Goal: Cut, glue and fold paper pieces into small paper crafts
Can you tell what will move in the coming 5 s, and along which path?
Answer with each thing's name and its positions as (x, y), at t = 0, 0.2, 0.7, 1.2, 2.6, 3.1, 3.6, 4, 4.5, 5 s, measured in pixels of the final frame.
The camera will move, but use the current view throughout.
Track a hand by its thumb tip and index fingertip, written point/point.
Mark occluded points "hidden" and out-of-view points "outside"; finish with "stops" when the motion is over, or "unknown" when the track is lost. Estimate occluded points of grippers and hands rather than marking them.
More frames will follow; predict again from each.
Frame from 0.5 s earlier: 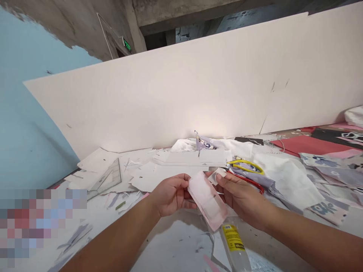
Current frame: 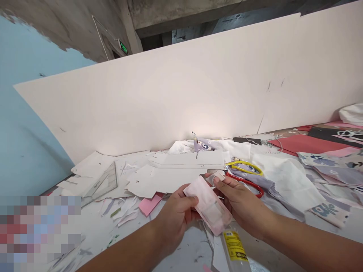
small green paper piece: (216, 178) (219, 173) (211, 188) (210, 192) (209, 190) (210, 192) (210, 188) (211, 187) (208, 188) (209, 191)
left hand: (200, 194)/(204, 187) (199, 198)/(201, 191) (197, 199)/(198, 190) (198, 203)/(200, 192) (200, 199)/(200, 188) stops
right hand: (212, 175)/(206, 180) (216, 175)/(209, 176) (212, 185)/(211, 184) (207, 186)/(214, 190) (210, 189)/(216, 192) (212, 193)/(218, 194) (212, 189)/(211, 183) (210, 187)/(214, 186) (211, 189)/(212, 190) (214, 191)/(218, 191)

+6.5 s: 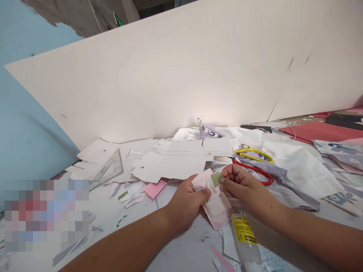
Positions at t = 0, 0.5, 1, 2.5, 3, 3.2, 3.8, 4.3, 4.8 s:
small green paper piece: (217, 178) (216, 182) (212, 173) (209, 175) (211, 177) (211, 177) (212, 180) stops
left hand: (216, 189)/(214, 180) (215, 193)/(212, 179) (211, 182)/(208, 171) (205, 193)/(215, 184) (206, 204)/(215, 184) (206, 205)/(215, 185) (207, 206)/(215, 186) (206, 206)/(216, 185) (207, 182)/(216, 186)
right hand: (218, 178)/(221, 176) (219, 183)/(222, 179) (218, 184)/(216, 187) (220, 183)/(218, 191) (221, 183)/(219, 192) (222, 185)/(220, 192) (221, 185)/(222, 197) stops

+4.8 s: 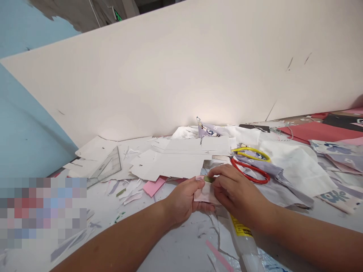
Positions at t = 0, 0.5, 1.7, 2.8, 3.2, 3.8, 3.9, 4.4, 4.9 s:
left hand: (205, 180)/(214, 184) (200, 174)/(215, 185) (203, 172)/(214, 184) (204, 174)/(216, 183) (200, 172)/(214, 182) stops
right hand: (217, 184)/(219, 197) (213, 184)/(214, 197) (212, 185)/(212, 195) (212, 185)/(211, 192) (212, 183)/(209, 189) (213, 183)/(211, 182) (213, 183)/(212, 184) (214, 184)/(214, 187) (215, 184)/(214, 189)

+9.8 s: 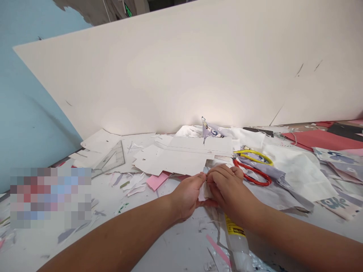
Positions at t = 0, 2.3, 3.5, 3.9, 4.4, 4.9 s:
pale pink folded paper craft: (205, 191) (206, 170) (207, 172) (207, 172) (208, 174) (208, 175)
glue bottle with yellow label: (235, 230) hidden (246, 168) (246, 170) stops
left hand: (208, 172)/(212, 181) (199, 169)/(200, 163) (199, 170)/(202, 164) (201, 170)/(204, 164) (200, 169)/(203, 167) (201, 174)/(204, 169)

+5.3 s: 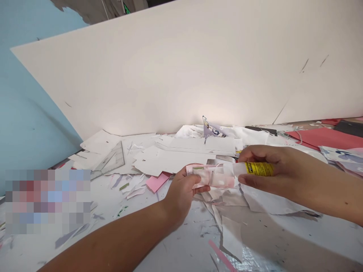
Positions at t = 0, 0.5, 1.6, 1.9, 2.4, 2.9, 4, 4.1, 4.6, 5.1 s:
pale pink folded paper craft: (211, 177) (211, 178) (212, 182) (211, 186) (211, 179) (208, 173) stops
glue bottle with yellow label: (257, 169) (251, 174) (254, 167) (248, 164) (238, 171) (227, 203) stops
right hand: (238, 174)/(245, 173) (237, 178)/(244, 178) (235, 169)/(245, 168) (232, 164)/(234, 161) (229, 165)/(232, 167) (217, 198)/(232, 204) (216, 198)/(227, 202) (215, 195)/(226, 201) (215, 197)/(225, 203) (215, 195)/(219, 199)

